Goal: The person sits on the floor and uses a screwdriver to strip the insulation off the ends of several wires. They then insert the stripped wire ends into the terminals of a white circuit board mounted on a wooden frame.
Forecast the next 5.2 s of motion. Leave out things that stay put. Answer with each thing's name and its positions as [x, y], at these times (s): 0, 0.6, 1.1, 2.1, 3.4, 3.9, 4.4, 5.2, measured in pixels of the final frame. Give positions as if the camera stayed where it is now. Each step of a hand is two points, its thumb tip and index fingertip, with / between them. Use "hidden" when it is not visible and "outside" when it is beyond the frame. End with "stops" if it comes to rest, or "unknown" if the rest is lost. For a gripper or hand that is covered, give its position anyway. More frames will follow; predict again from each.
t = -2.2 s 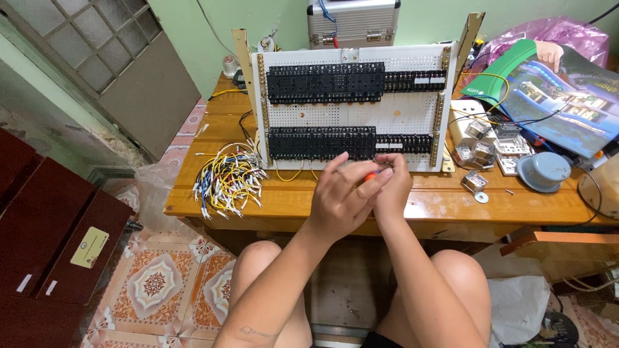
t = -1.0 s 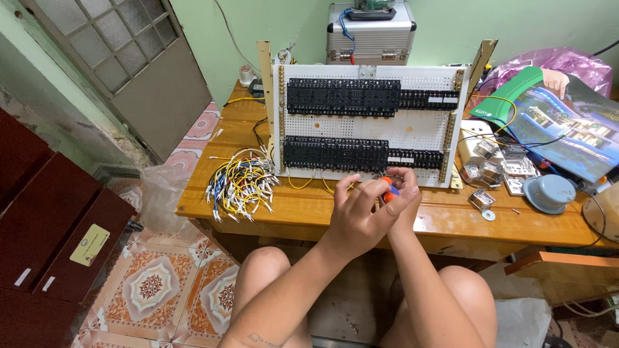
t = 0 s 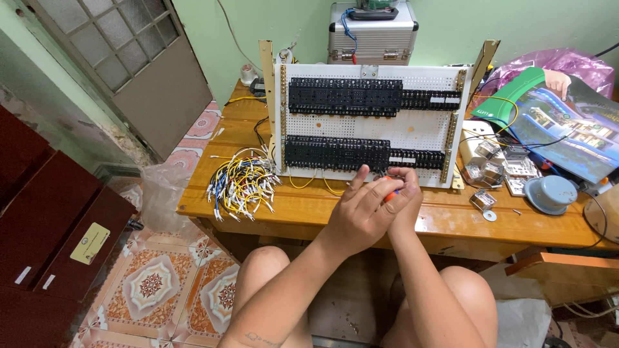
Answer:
orange and blue screwdriver: [390, 192] [325, 163] [330, 168] [335, 172] [350, 186] [342, 178] [328, 178] [328, 183]
left hand: [397, 199]/[414, 192] [329, 166]/[318, 147] [336, 173]/[328, 156] [345, 181]/[342, 168] [359, 209]/[371, 191] [347, 199]/[357, 180] [339, 189]/[336, 178] [338, 186]/[335, 179]
right hand: [381, 182]/[391, 174] [375, 183]/[381, 178] [349, 186]/[352, 182] [354, 187]/[359, 171] [351, 181]/[353, 174] [354, 181]/[350, 176] [353, 180]/[362, 173] [349, 179]/[355, 174]

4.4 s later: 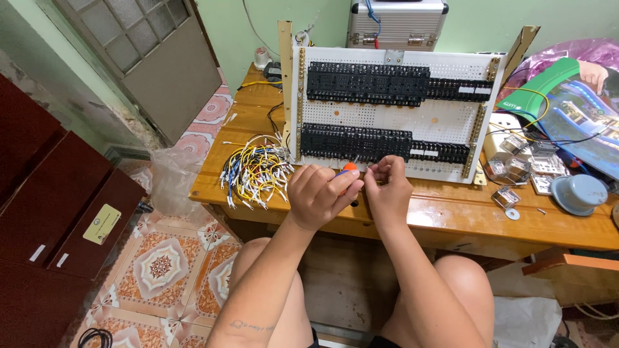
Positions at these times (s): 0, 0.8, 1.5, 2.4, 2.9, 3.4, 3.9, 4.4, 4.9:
orange and blue screwdriver: [347, 171] [348, 176] [345, 173] [347, 176] [344, 177] [344, 179] [345, 179] [363, 175] [363, 170]
left hand: [359, 183]/[357, 172] [358, 180]/[355, 173] [357, 180]/[353, 174] [360, 183]/[356, 173] [357, 180]/[352, 172] [358, 180]/[353, 172] [358, 181]/[353, 173] [378, 191]/[379, 177] [372, 183]/[380, 165]

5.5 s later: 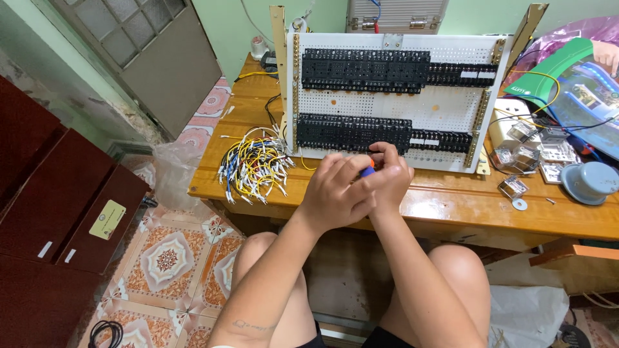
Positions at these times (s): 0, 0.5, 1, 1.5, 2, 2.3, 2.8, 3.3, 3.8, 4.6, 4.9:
orange and blue screwdriver: [368, 169] [360, 166] [358, 171] [363, 170] [367, 170] [362, 168] [343, 161] [229, 158] [232, 143] [346, 188] [345, 190]
short black wire with white ends: hidden hidden hidden hidden hidden hidden hidden hidden hidden [369, 157] [380, 185]
left hand: [375, 186]/[387, 173] [376, 185]/[379, 162] [366, 184]/[382, 170] [365, 181]/[379, 160] [370, 188]/[390, 166] [365, 181]/[382, 162] [360, 171]/[363, 169] [247, 159]/[238, 164] [244, 138]/[242, 142] [365, 183]/[360, 182] [359, 190]/[354, 187]
right hand: [364, 163]/[373, 151] [366, 159]/[371, 154] [365, 161]/[371, 157] [365, 157]/[370, 158] [367, 159]/[375, 155] [365, 161]/[370, 154] [364, 165]/[365, 159] [365, 164]/[362, 160] [365, 164]/[361, 160] [393, 149]/[366, 149] [405, 161]/[400, 150]

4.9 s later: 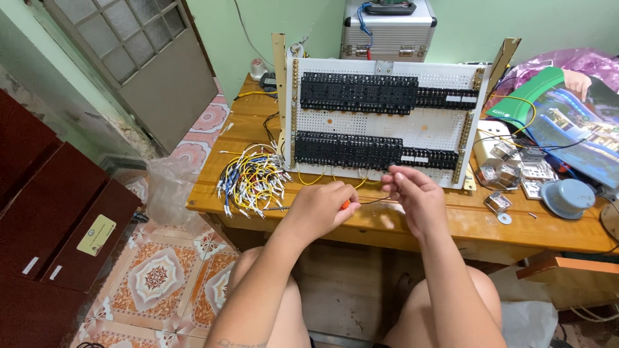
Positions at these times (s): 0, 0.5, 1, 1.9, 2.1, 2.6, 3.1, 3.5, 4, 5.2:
orange and blue screwdriver: [342, 205] [365, 192] [377, 189] [391, 181] [391, 180] [396, 195] [390, 182] [389, 197] [346, 177] [340, 182]
short black wire with white ends: [375, 200] [388, 197] [390, 202] hidden hidden hidden hidden hidden [366, 203] [363, 204]
left hand: [355, 205]/[350, 202] [386, 194]/[380, 185] [393, 193]/[383, 188] [407, 198]/[400, 185] [405, 198]/[406, 178] [402, 197]/[401, 176] [404, 197]/[404, 178] [400, 195]/[399, 182] [353, 175]/[347, 171] [349, 180]/[343, 175]
right hand: [398, 178]/[393, 167] [393, 183]/[393, 182] [391, 183]/[389, 185] [384, 187]/[388, 190] [386, 191]/[389, 192] [386, 191]/[388, 190] [384, 190]/[390, 191] [393, 193]/[388, 193] [387, 184]/[387, 190] [385, 185]/[388, 191]

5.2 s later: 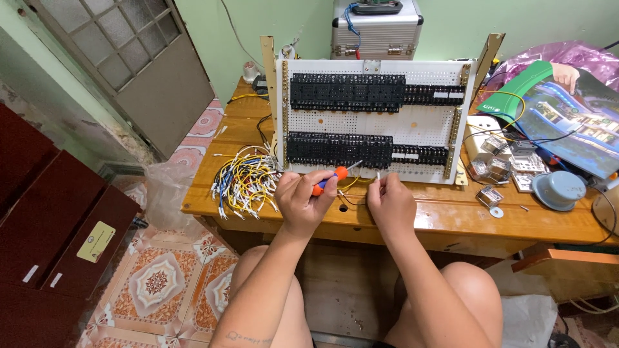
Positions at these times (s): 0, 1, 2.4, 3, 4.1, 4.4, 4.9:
orange and blue screwdriver: [329, 181] [331, 182] [384, 188] hidden [385, 186] [391, 191] [387, 191]
left hand: [337, 178]/[332, 174] [339, 179]/[334, 176] [398, 201]/[409, 179] [387, 204]/[410, 186] [398, 205]/[406, 192] [387, 204]/[414, 188] [398, 211]/[411, 196]
right hand: [377, 183]/[380, 189] [378, 183]/[381, 190] [383, 178]/[390, 167] [368, 183]/[382, 185] [387, 185]/[383, 171] [379, 186]/[378, 186] [375, 186]/[375, 184]

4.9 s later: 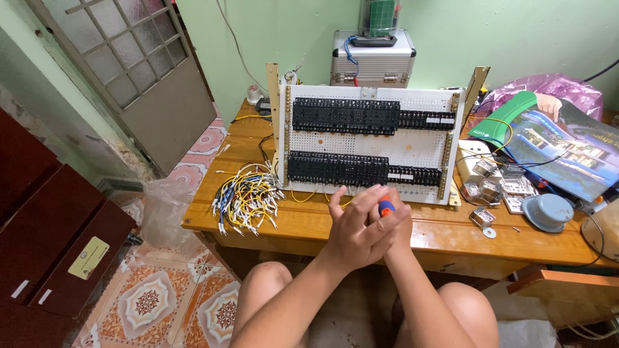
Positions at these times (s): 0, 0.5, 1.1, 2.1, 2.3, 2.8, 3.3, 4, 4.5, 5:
orange and blue screwdriver: [385, 207] [381, 207] [391, 225] [297, 191] [296, 191] [308, 186] [314, 186] [326, 188] [329, 194] [327, 200]
short black wire with white ends: hidden hidden [378, 198] [342, 217] [336, 228] [336, 202] [336, 189] hidden hidden hidden
left hand: [395, 227]/[407, 212] [392, 219]/[405, 208] [396, 239]/[412, 239] [302, 201]/[293, 186] [301, 201]/[291, 186] [311, 197]/[306, 183] [320, 195]/[316, 181] [331, 202]/[337, 190] [337, 206]/[335, 197] [333, 212]/[333, 185]
right hand: [372, 204]/[372, 202] [373, 202]/[378, 207] [370, 201]/[376, 201] [349, 223]/[354, 221] [338, 229]/[341, 230] [340, 207]/[338, 204] [338, 191]/[339, 193] [337, 194]/[343, 200] stops

